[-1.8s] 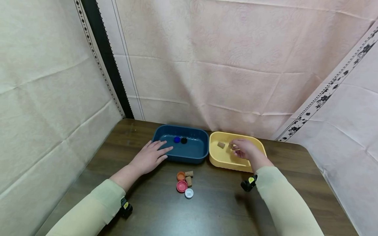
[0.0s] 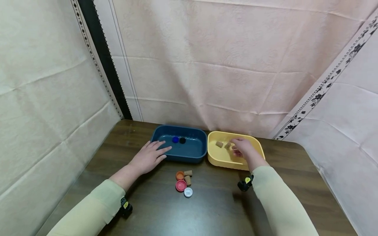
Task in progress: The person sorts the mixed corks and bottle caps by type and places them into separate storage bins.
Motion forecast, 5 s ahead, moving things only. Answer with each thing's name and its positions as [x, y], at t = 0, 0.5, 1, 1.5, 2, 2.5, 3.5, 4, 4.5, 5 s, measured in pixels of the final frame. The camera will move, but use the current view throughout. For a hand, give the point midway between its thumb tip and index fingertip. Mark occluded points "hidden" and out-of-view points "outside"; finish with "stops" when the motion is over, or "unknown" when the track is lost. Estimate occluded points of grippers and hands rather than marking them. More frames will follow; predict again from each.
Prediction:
right hand: [230, 140] [228, 138] [218, 149] [213, 160] [202, 171] [191, 185] [186, 193] [185, 196] [185, 197] [187, 189]

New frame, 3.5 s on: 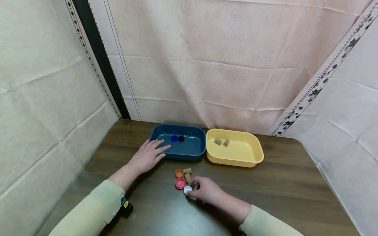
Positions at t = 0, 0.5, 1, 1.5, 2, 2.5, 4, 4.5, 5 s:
white bottle cap: [188, 190] [187, 191] [188, 192] [190, 185] [192, 172] [192, 160] [188, 133] [187, 137] [187, 137]
right hand: [186, 191] [184, 194] [185, 194] [187, 187] [189, 174] [189, 162] [187, 134] stops

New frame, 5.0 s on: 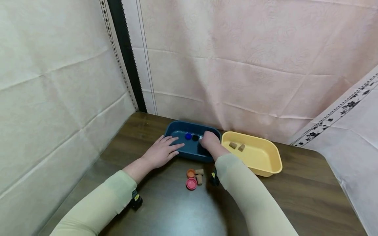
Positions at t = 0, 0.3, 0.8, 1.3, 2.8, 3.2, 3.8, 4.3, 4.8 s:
tan cork: [199, 179] [199, 179] [199, 179] [199, 179] [198, 178] [198, 177] [199, 177] [200, 174] [210, 163]
right hand: [201, 139] [201, 136] [202, 134] [202, 145] [195, 177] [196, 177] [196, 178] [198, 174] [209, 163]

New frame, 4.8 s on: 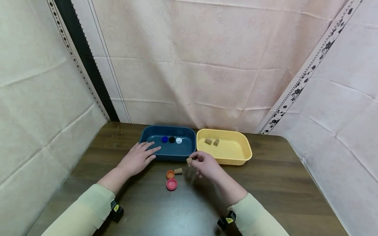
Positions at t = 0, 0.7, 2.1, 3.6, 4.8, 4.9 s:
tan cork: [189, 161] [200, 151] [222, 137] [222, 144] stops
right hand: [187, 160] [198, 149] [221, 135] [222, 140] [201, 148] [199, 151]

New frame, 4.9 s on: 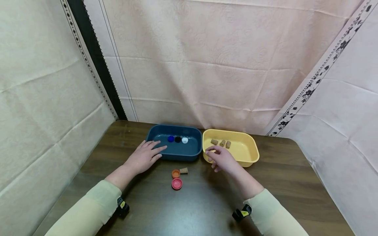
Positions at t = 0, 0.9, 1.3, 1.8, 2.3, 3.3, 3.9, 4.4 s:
red bottle cap: [177, 184] [177, 184] [177, 184] [177, 184] [177, 185] [179, 179] [183, 164] [184, 146]
right hand: [204, 152] [190, 172] [180, 179] [175, 183] [174, 186] [176, 180] [181, 165] [182, 148]

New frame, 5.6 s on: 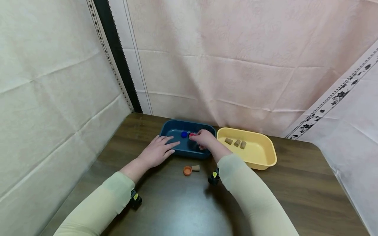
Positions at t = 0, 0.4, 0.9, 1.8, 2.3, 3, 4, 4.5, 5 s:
red bottle cap: [193, 136] [195, 142] stops
right hand: [192, 138] [193, 142] [195, 144] [195, 138] [194, 146] [196, 157] [194, 169] stops

